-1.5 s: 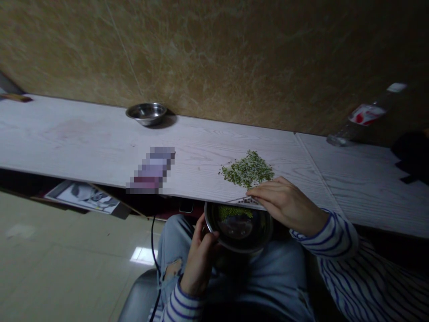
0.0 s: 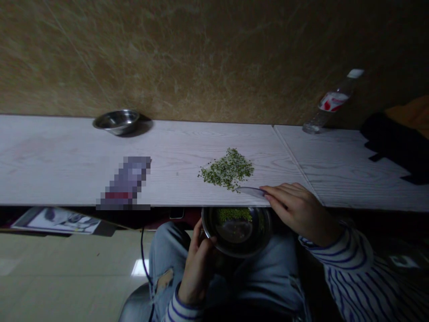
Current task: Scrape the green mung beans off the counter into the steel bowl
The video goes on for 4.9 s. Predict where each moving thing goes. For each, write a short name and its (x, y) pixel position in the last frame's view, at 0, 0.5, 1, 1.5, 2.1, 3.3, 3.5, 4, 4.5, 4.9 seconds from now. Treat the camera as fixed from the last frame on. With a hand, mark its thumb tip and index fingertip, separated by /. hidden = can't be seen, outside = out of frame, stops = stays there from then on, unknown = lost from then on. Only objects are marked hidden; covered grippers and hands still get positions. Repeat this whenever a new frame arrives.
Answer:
steel bowl with mung beans: (236, 231) (238, 237) (239, 239) (241, 241) (231, 232) (217, 228) (216, 228) (222, 226) (224, 223) (226, 225)
clear plastic scraper: (253, 191) (261, 189) (262, 190) (263, 190) (239, 191) (197, 179) (207, 172) (227, 165) (245, 161) (255, 191)
pile of mung beans and white grains: (228, 170) (228, 170) (228, 170) (228, 170) (228, 170) (228, 170) (233, 165) (229, 160) (233, 161) (235, 159)
right hand: (268, 196)/(258, 191) (277, 193)/(266, 187) (278, 193)/(272, 193) (277, 192)/(272, 190) (250, 193)/(245, 190) (205, 184)/(204, 184) (214, 176)/(213, 177) (235, 167)/(234, 168) (256, 163)/(252, 164) (265, 189)/(261, 191)

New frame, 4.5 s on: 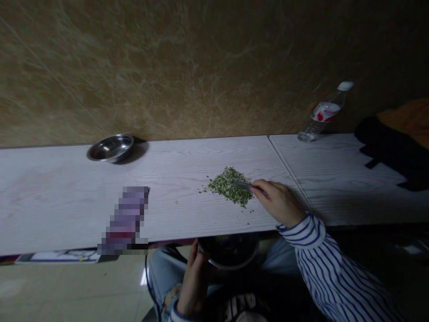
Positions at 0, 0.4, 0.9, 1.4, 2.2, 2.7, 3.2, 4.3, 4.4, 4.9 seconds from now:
steel bowl with mung beans: (228, 249) (230, 250) (230, 251) (235, 252) (239, 252) stops
clear plastic scraper: (243, 186) (255, 220) (238, 201) (244, 187) (258, 196) (259, 201) (272, 195) (272, 215) (272, 213) (268, 215)
left hand: (208, 250)/(202, 234) (209, 249)/(202, 235) (209, 252)/(202, 236) (213, 255)/(207, 236) (217, 255)/(209, 237) (220, 256)/(214, 237) stops
right hand: (254, 189)/(250, 189) (265, 218)/(261, 219) (246, 197)/(241, 196) (252, 185)/(248, 184) (265, 198)/(262, 196) (270, 206)/(266, 205) (282, 199)/(279, 197) (286, 220)/(279, 218) (286, 218)/(279, 217) (281, 219)/(276, 218)

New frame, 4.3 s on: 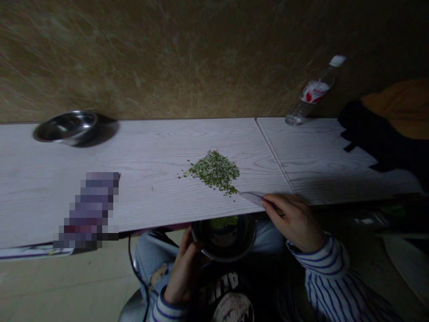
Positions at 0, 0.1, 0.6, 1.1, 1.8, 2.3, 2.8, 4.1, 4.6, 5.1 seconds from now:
clear plastic scraper: (253, 198) (253, 196) (249, 198) (245, 200) (252, 189) (241, 195) (256, 198) (245, 202) (248, 198) (246, 196)
right hand: (266, 202)/(260, 201) (266, 201)/(260, 199) (261, 201)/(256, 200) (258, 204)/(254, 202) (263, 192)/(259, 190) (252, 198)/(249, 197) (267, 203)/(263, 201) (257, 206)/(251, 204) (260, 203)/(256, 201) (258, 201)/(254, 198)

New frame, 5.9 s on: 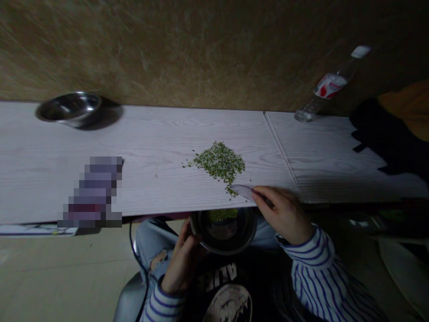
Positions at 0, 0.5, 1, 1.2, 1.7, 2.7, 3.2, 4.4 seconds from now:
steel bowl with mung beans: (223, 229) (226, 230) (225, 230) (225, 231) (223, 230) (213, 234) (218, 235) (211, 236)
clear plastic scraper: (244, 191) (245, 192) (244, 190) (244, 190) (243, 190) (219, 188) (221, 203) (212, 204)
left hand: (200, 232)/(195, 214) (204, 234)/(200, 215) (202, 235)/(198, 215) (201, 236)/(196, 215) (200, 236)/(196, 215) (184, 236)/(187, 214) (189, 238)/(191, 212) (181, 237)/(185, 213)
right hand: (255, 195)/(250, 194) (257, 197)/(253, 195) (254, 195)/(250, 191) (253, 195)/(250, 191) (253, 194)/(249, 191) (230, 185)/(225, 183) (231, 199)/(226, 199) (222, 200)/(217, 200)

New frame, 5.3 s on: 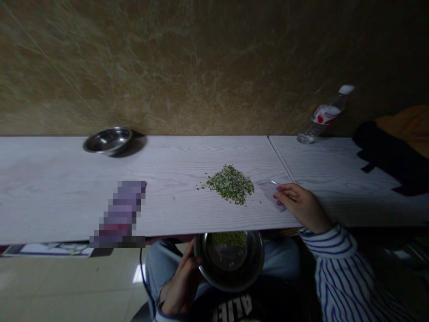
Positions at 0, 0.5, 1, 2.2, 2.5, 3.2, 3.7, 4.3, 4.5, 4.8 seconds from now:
steel bowl with mung beans: (229, 258) (231, 258) (220, 258) (221, 258) (224, 256) (227, 254) stops
clear plastic scraper: (271, 192) (275, 194) (210, 158) (211, 189) (218, 184) (226, 180) (227, 190) (232, 198) (239, 199) (243, 204)
left hand: (201, 255)/(201, 233) (202, 255)/(204, 233) (189, 260)/(191, 237) (191, 260)/(192, 238) (195, 257)/(196, 234) (201, 255)/(200, 232) stops
right hand: (274, 193)/(278, 192) (278, 195)/(283, 192) (216, 156)/(213, 154) (215, 181)/(212, 184) (225, 180)/(220, 185) (237, 182)/(231, 179) (239, 193)/(232, 192) (243, 200)/(236, 200) (249, 203)/(242, 201) (255, 208)/(247, 206)

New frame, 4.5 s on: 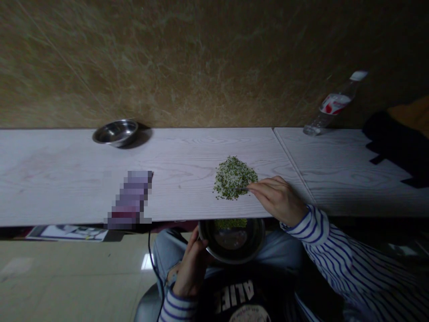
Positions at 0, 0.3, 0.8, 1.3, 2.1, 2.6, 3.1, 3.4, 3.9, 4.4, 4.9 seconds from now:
clear plastic scraper: (243, 187) (247, 192) (251, 198) (249, 199) (255, 195) (252, 199) (252, 199) (249, 202) (249, 200) (247, 203) (242, 204)
left hand: (206, 239)/(205, 220) (207, 239)/(205, 219) (207, 239)/(206, 220) (207, 240)/(206, 220) (208, 239)/(207, 220) (207, 238)/(206, 220) (207, 239)/(206, 220) (207, 239)/(206, 220) (207, 239)/(206, 219) (201, 245)/(199, 226) (204, 246)/(200, 225)
right hand: (253, 191)/(245, 190) (259, 196)/(251, 194) (263, 200)/(256, 200) (261, 203)/(254, 201) (267, 201)/(260, 199) (266, 203)/(258, 201) (265, 204)/(257, 201) (263, 205)/(255, 203) (262, 203)/(255, 201) (261, 207)/(254, 204) (256, 211)/(248, 207)

